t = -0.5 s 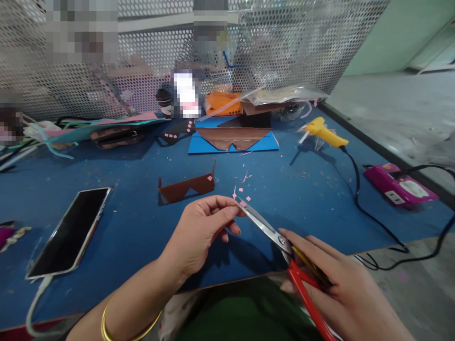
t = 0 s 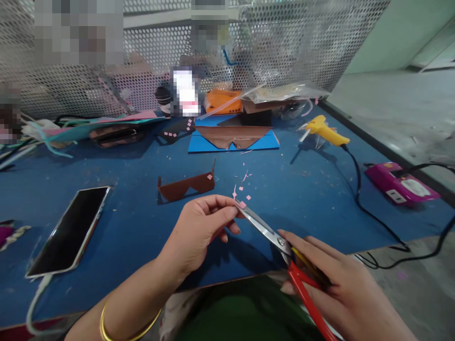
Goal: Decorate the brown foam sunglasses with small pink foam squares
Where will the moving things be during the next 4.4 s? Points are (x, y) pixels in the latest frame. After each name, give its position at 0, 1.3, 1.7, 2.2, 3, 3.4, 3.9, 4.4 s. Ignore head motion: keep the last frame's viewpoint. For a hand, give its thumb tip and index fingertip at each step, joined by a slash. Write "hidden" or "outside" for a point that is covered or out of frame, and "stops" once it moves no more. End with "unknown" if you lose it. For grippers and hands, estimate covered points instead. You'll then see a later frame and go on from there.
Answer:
scissors with red and yellow handles: (290, 254) (291, 254) (292, 254) (291, 254) (291, 255) (291, 254) (312, 245) (297, 252)
left hand: (239, 208)/(242, 209) (241, 208)/(243, 211) (243, 207)/(242, 213) (242, 207)/(243, 212) (242, 208)/(244, 213) (243, 207)/(244, 212) (241, 199)/(240, 208) (244, 203)/(238, 197)
right hand: (290, 272)/(275, 235) (286, 275)/(275, 235) (285, 276)/(277, 234) (288, 274)/(277, 235) (292, 272)/(279, 234) (291, 274)/(279, 236) (300, 260)/(298, 226) (290, 274)/(284, 234)

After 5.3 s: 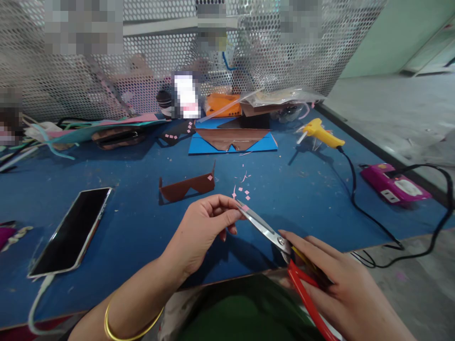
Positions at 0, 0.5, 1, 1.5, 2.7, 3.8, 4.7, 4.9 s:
scissors with red and yellow handles: (290, 253) (292, 252) (305, 240) (278, 207) (307, 238) (289, 257) stops
pink foam strip: (242, 209) (241, 209) (238, 202) (252, 221) (243, 207) stops
left hand: (247, 210)/(243, 211) (247, 208)/(246, 212) (244, 202)/(243, 205) (259, 220)/(252, 208) (247, 205)/(245, 216) (240, 208)/(243, 214) (244, 206)/(244, 213) (244, 207)/(244, 214)
right hand: (289, 268)/(277, 234) (291, 267)/(279, 234) (294, 253)/(294, 221) (259, 223)/(265, 195) (292, 263)/(291, 218) (277, 279)/(269, 239) (279, 277)/(271, 242) (278, 277)/(272, 243)

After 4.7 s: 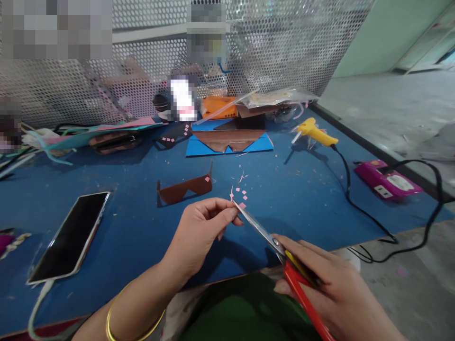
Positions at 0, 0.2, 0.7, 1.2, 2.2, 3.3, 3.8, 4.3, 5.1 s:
scissors with red and yellow handles: (285, 255) (285, 254) (310, 243) (292, 205) (245, 179) stops
pink foam strip: (240, 207) (237, 208) (227, 198) (229, 200) (238, 167) (239, 157) stops
brown foam sunglasses: (185, 189) (185, 189) (185, 189) (185, 189) (185, 189) (192, 186) (180, 174) (183, 187) (190, 192)
yellow hot glue gun: (315, 133) (315, 133) (315, 133) (315, 133) (315, 133) (309, 127) (318, 118) (309, 116) (231, 191)
left hand: (240, 205)/(241, 213) (240, 206)/(241, 214) (230, 193)/(231, 199) (234, 199)/(236, 197) (241, 209)/(236, 197) (195, 188)/(197, 182) (190, 163)/(191, 168) (186, 166)/(192, 170) (194, 171)/(199, 170)
right hand: (276, 274)/(268, 240) (275, 274)/(269, 241) (295, 260)/(294, 228) (295, 212)/(295, 194) (251, 151)/(252, 155) (313, 138)/(310, 133) (320, 127)/(320, 124) (281, 142)/(276, 132) (227, 200)/(233, 194)

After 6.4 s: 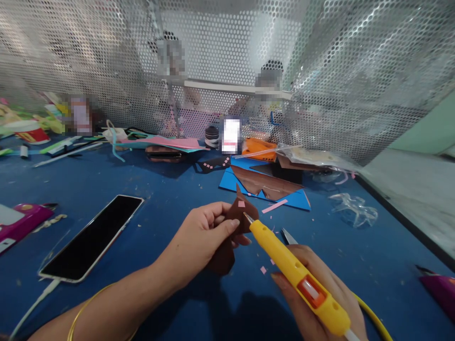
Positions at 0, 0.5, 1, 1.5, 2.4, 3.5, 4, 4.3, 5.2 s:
right hand: (276, 272)/(279, 267) (275, 270)/(279, 267) (276, 271)/(278, 269) (276, 272)/(278, 271) (276, 271)/(280, 273) stops

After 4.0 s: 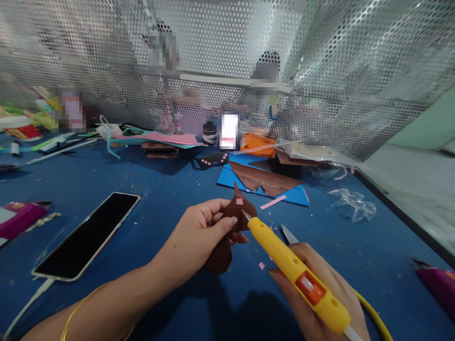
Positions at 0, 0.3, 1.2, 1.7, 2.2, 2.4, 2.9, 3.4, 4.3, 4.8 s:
brown foam sunglasses: (227, 234) (228, 234) (227, 234) (225, 234) (208, 218) (202, 212) (214, 227) (218, 230) (213, 217) (213, 221)
yellow hot glue gun: (296, 270) (296, 270) (298, 273) (330, 272) (381, 195) (376, 193) (359, 202) (364, 206) (370, 212) (370, 212)
left hand: (247, 218)/(249, 214) (248, 217)/(250, 212) (245, 217)/(247, 212) (244, 214)/(243, 209) (225, 198)/(223, 191) (216, 191)/(218, 182) (231, 205)/(233, 199) (236, 211)/(237, 203) (220, 198)/(224, 190) (223, 200)/(226, 192)
right hand: (274, 268)/(280, 271) (274, 269)/(282, 273) (275, 270)/(282, 271) (300, 269)/(295, 260) (354, 196)/(349, 204) (359, 196)/(363, 196) (353, 207)/(360, 210) (365, 211)/(382, 209) (257, 194)/(253, 193) (247, 191)/(249, 192)

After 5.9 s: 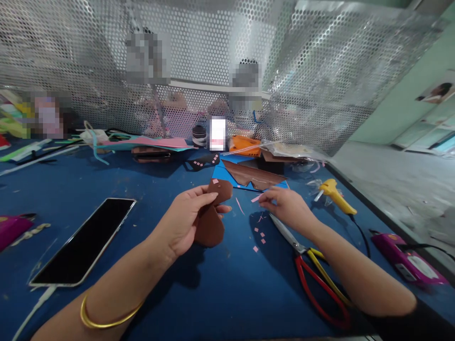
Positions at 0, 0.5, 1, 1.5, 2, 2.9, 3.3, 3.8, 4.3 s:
brown foam sunglasses: (212, 213) (211, 213) (212, 215) (212, 215) (223, 224) (224, 229) (229, 230) (222, 223) (221, 223)
thin small stick: (242, 187) (240, 187) (239, 187) (243, 177) (248, 205) (241, 216) (244, 219) (241, 209) (242, 209)
left hand: (219, 195)/(222, 188) (219, 193)/(222, 187) (218, 195)/(221, 189) (220, 195)/(223, 189) (237, 205)/(236, 200) (242, 215)/(237, 208) (248, 217)/(243, 224) (245, 216)/(237, 221) (246, 215)/(236, 223)
right hand: (262, 201)/(258, 202) (240, 188)/(238, 186) (241, 186)/(240, 189) (247, 179)/(245, 184) (250, 205)/(248, 208) (248, 211)/(244, 216) (249, 213)/(245, 219) (245, 216)/(241, 224) (243, 218)/(241, 226)

